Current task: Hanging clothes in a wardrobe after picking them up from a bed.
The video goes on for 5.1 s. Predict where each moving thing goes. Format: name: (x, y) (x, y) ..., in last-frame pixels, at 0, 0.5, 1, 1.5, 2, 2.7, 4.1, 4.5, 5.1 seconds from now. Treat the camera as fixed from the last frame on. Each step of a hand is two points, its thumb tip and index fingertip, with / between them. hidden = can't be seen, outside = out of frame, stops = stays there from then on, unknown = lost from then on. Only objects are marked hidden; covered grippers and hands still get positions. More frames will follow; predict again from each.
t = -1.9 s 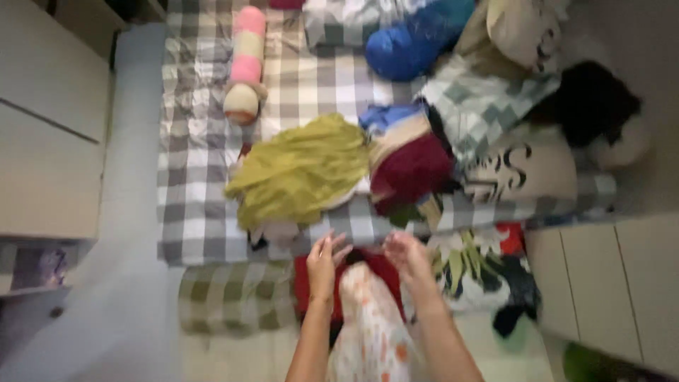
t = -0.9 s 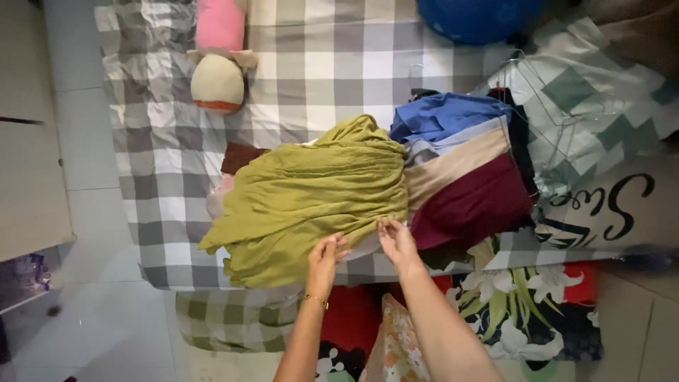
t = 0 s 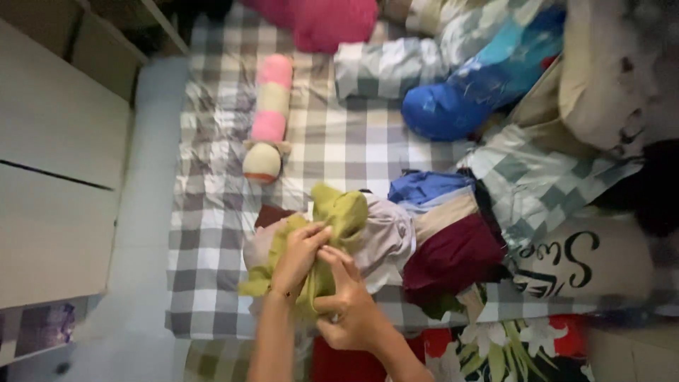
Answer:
olive green button-up shirt: (313, 246) (251, 379) outside outside hidden hidden hidden hidden hidden
left hand: (330, 232)/(333, 221) outside outside unknown
right hand: (324, 321)/(325, 314) outside outside unknown

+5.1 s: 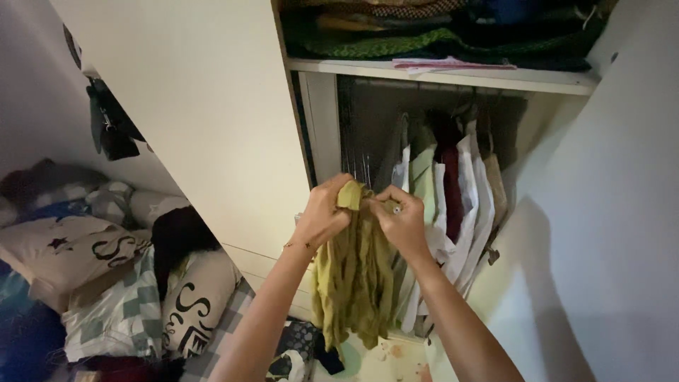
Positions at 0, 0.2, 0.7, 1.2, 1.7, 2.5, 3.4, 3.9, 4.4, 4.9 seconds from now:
olive green button-up shirt: (353, 265) (359, 266) (360, 257) (347, 256) (322, 273) (341, 261) (319, 286) (293, 333) (273, 353) (258, 304)
thin wire hanger: hidden hidden hidden hidden hidden hidden (375, 207) (390, 265) (348, 281) (317, 250)
left hand: (344, 205)/(351, 188) (344, 198)/(353, 190) (336, 189)/(340, 183) (294, 217)/(296, 199) (254, 201)/(247, 196) (327, 193)/(331, 196) (307, 209)/(315, 210) (284, 269)/(283, 273) (264, 274)/(264, 267) (232, 275)/(211, 260)
right hand: (369, 200)/(372, 205) (366, 195)/(372, 204) (398, 177)/(404, 179) (380, 186)/(392, 188) (343, 248)/(352, 241) (368, 156)/(365, 151) (371, 224)/(372, 226) (396, 249)/(395, 231) (355, 262)/(354, 261) (327, 237)/(321, 242)

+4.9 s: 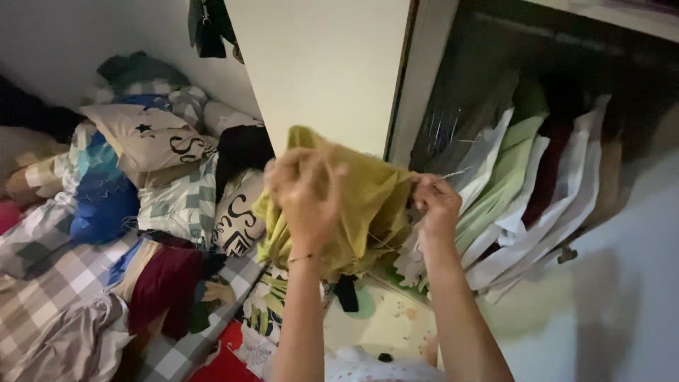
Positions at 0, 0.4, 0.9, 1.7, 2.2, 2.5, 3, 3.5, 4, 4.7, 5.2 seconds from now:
olive green button-up shirt: (350, 212) (327, 204) (315, 244) (286, 255) (254, 269) (243, 263) (237, 213) (232, 220) (243, 240) (253, 251) (240, 255)
thin wire hanger: (408, 186) (399, 182) (359, 167) (308, 182) (252, 203) (221, 202) (192, 160) (207, 146) (244, 124) (222, 156) (200, 166)
left hand: (349, 173)/(335, 153) (245, 185)/(245, 164) (324, 172)/(319, 150) (283, 177)/(290, 175) (216, 191)/(223, 185) (201, 203)/(203, 197) (158, 151)/(177, 156) (166, 139)/(166, 140) (207, 225)/(204, 189) (218, 182)/(212, 175) (206, 177)/(199, 171)
right hand: (423, 175)/(414, 179) (417, 179)/(408, 181) (360, 160)/(355, 165) (335, 227)/(347, 221) (336, 219)/(330, 216) (352, 193)/(350, 199) (278, 170)/(286, 162) (253, 123)/(253, 127) (285, 109)/(283, 114) (265, 142)/(267, 139) (296, 204)/(302, 198)

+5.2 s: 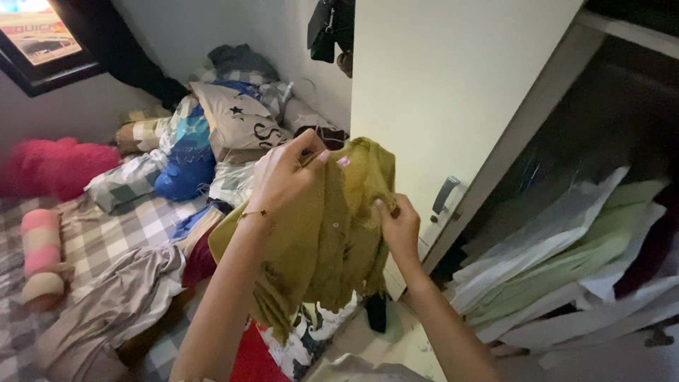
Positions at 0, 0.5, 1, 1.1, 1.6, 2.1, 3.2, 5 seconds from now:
olive green button-up shirt: (324, 233) (310, 248) (321, 273) (321, 275) (317, 260) (323, 264) (352, 281) (353, 256)
thin wire hanger: (324, 143) (322, 169) (326, 185) (327, 184) (320, 183) (333, 187) (357, 217) (345, 193)
left hand: (328, 153)/(320, 147) (319, 163)/(307, 158) (333, 205)/(332, 197) (335, 202)/(331, 200) (328, 190)/(323, 191) (341, 205)/(339, 199) (371, 234)/(366, 225) (363, 206)/(365, 204)
right hand: (376, 202)/(381, 198) (351, 191)/(350, 179) (350, 196)/(349, 196) (353, 199)/(351, 199) (371, 206)/(360, 195) (355, 207)/(351, 200) (379, 238)/(375, 227) unknown

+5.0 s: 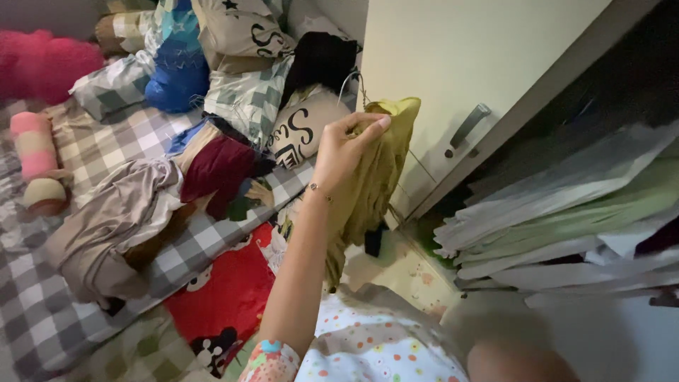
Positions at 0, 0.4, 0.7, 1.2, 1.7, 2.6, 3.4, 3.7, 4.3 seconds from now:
olive green button-up shirt: (366, 180) (360, 171) (354, 185) (350, 203) (352, 201) (346, 221) (355, 215) stops
thin wire hanger: (364, 106) (346, 105) (339, 116) (342, 128) (348, 133) (361, 151) (365, 152) (372, 151) (371, 151)
left hand: (384, 123)/(385, 122) (368, 127)/(373, 127) (357, 136)/(362, 135) (357, 145)/(362, 142) (361, 154)/(363, 151) (377, 170)/(367, 163) (375, 162)/(366, 163) (378, 161)/(370, 168) (380, 161)/(375, 162)

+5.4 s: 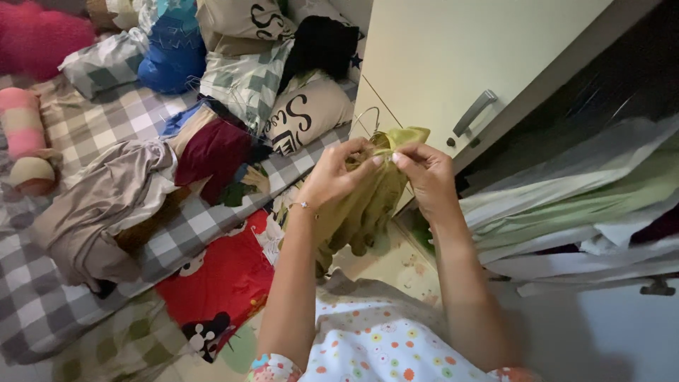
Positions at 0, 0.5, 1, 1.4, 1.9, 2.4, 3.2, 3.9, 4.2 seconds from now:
thin wire hanger: (375, 138) (371, 133) (371, 134) (367, 133) (360, 130) (363, 128) (360, 132) (362, 141) (370, 143)
left hand: (380, 161)/(372, 155) (377, 159)/(374, 147) (371, 152)/(369, 151) (370, 153)/(365, 150) (370, 150)/(365, 155) (372, 152)/(363, 148) (372, 149)/(367, 148) (379, 179)/(367, 160) (363, 165)/(366, 152)
right hand: (398, 157)/(395, 155) (397, 158)/(395, 156) (388, 149)/(392, 142) (382, 151)/(386, 142) (379, 156)/(383, 151) (383, 155)/(386, 152) (388, 161)/(384, 156) (394, 147)/(391, 158) (381, 165)/(380, 163)

